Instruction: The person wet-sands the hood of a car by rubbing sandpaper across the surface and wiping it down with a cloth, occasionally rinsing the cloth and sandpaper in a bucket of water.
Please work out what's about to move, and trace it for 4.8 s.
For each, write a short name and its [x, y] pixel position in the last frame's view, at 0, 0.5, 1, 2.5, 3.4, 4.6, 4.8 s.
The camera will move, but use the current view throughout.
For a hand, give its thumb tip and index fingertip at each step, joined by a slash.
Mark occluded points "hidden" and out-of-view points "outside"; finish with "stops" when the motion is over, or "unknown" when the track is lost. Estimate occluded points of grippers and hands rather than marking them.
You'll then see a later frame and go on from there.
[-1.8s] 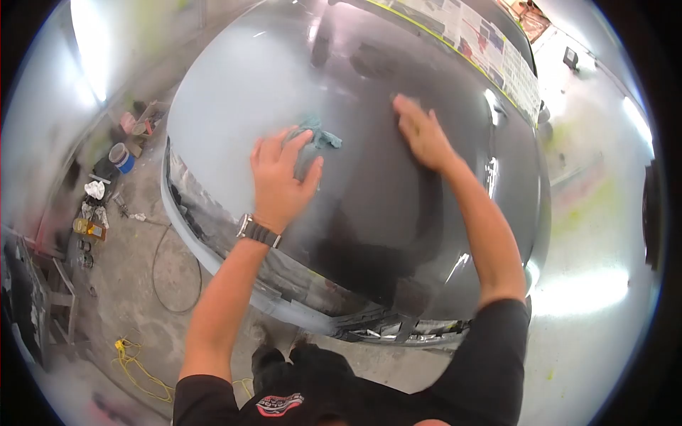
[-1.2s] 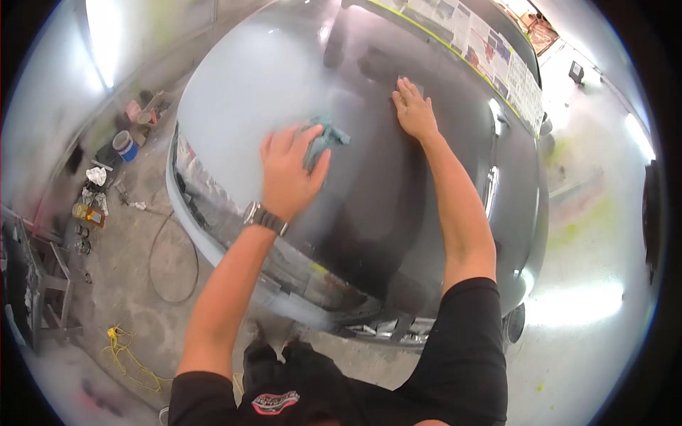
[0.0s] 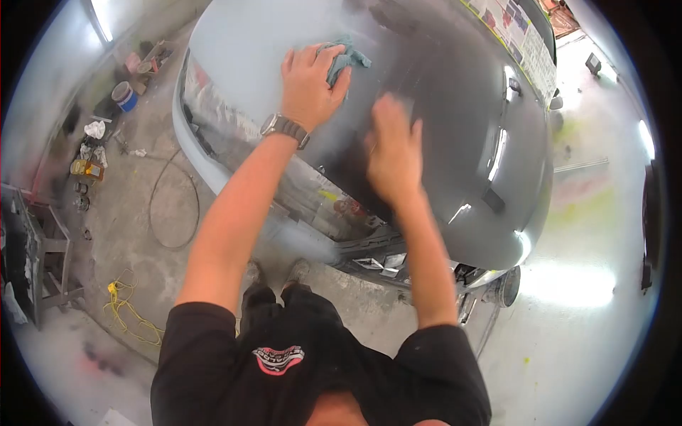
gray sandpaper piece: [396, 111] [352, 188] [363, 199] [462, 70] [436, 39] [497, 95] [496, 107]
right hand: [368, 138]/[378, 106] [333, 212]/[337, 182] [341, 225]/[343, 196] [442, 71]/[453, 58] [416, 39]/[425, 28] [492, 90]/[493, 84] [487, 106]/[490, 96]

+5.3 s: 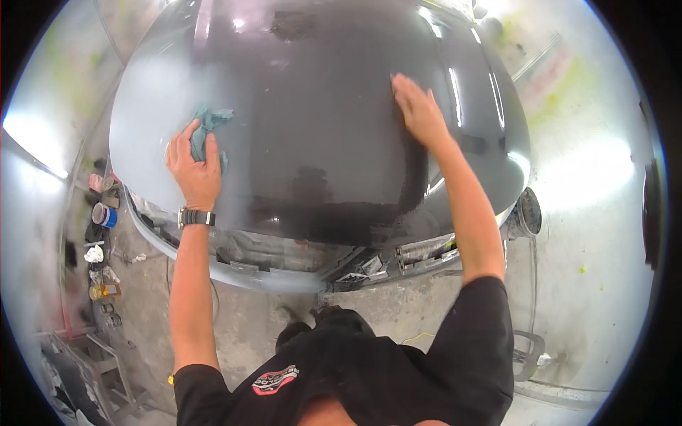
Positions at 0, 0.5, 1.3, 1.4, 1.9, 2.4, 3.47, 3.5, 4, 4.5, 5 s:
teal cloth: [207, 128] [206, 126] [204, 129] [203, 129] [202, 130] [198, 128] [208, 125] [209, 126] [215, 138] [340, 119] [445, 86]
gray sandpaper piece: [405, 88] [397, 81] [360, 195] [365, 166] [321, 160] [292, 120] [407, 51] [408, 47] [392, 214] [463, 150] [422, 114]
left hand: [211, 136]/[198, 122] [211, 135]/[197, 121] [212, 135]/[197, 121] [209, 133]/[196, 121] [210, 137]/[196, 122] [207, 137]/[192, 122] [211, 134]/[199, 120] [211, 134]/[199, 121] [216, 126]/[205, 119] [350, 105]/[343, 90] [446, 89]/[443, 78]
right hand: [399, 102]/[396, 80] [393, 98]/[390, 73] [357, 237]/[342, 201] [363, 205]/[347, 169] [330, 194]/[311, 162] [306, 157]/[284, 130] [390, 61]/[395, 47] [393, 48]/[400, 38] [370, 242]/[386, 214] [438, 162]/[452, 141] [404, 128]/[401, 107]

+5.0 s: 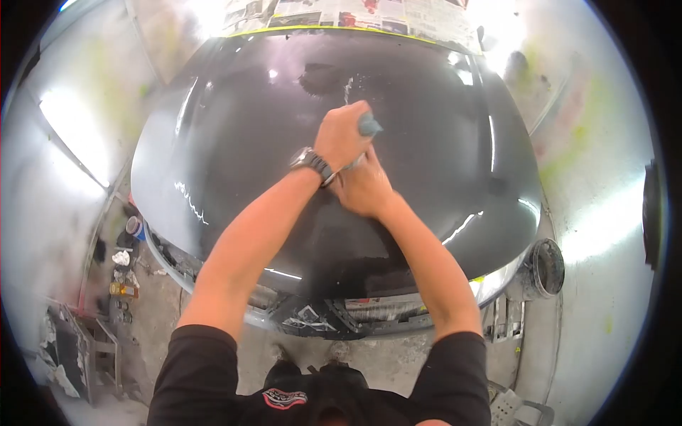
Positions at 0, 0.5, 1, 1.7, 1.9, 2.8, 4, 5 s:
teal cloth: [368, 127] [234, 151] [235, 151] [237, 151] [242, 157] [247, 165] [236, 147] [235, 149]
gray sandpaper piece: [357, 162] [340, 133] [332, 148] [341, 286] [325, 289] hidden [374, 227] [379, 98]
left hand: [369, 129]/[362, 118] [240, 137]/[227, 139] [237, 140]/[226, 136] [234, 142]/[224, 140] [235, 142]/[226, 139] [236, 140]/[225, 135] [241, 138]/[224, 129] [236, 139]/[225, 137]
right hand: [331, 178]/[335, 157] [337, 155]/[330, 130] [320, 176]/[319, 145] [332, 310]/[326, 286] [315, 316]/[315, 291] [226, 300]/[222, 274] [346, 249]/[359, 217] [366, 104]/[374, 88]

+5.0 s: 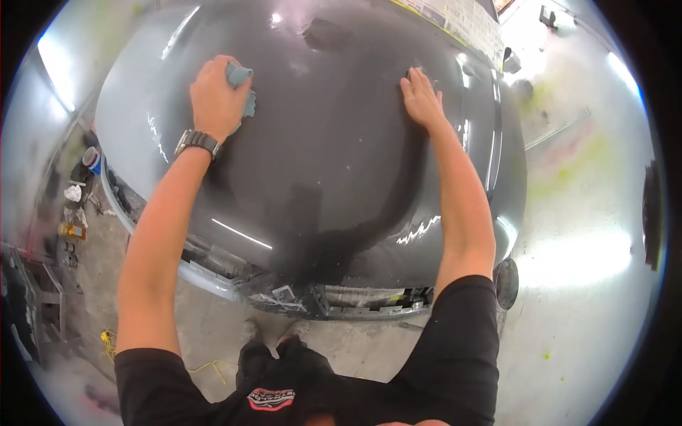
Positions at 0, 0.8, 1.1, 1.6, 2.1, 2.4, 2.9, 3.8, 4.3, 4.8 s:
teal cloth: [242, 83] [243, 81] [241, 83] [242, 84] [238, 86] [238, 84] [232, 77] [229, 78] [246, 96] hidden
gray sandpaper piece: [417, 80] [365, 145] [388, 69] [455, 116] [484, 177] [396, 243] [456, 277] [431, 289] [382, 286] hidden
right hand: [403, 81]/[413, 67] [357, 169]/[354, 133] [365, 77]/[376, 58] [438, 115]/[450, 103] [466, 177]/[479, 164] [364, 265]/[392, 237] [420, 271]/[453, 267] [397, 290]/[427, 284] [351, 297]/[367, 281] unknown

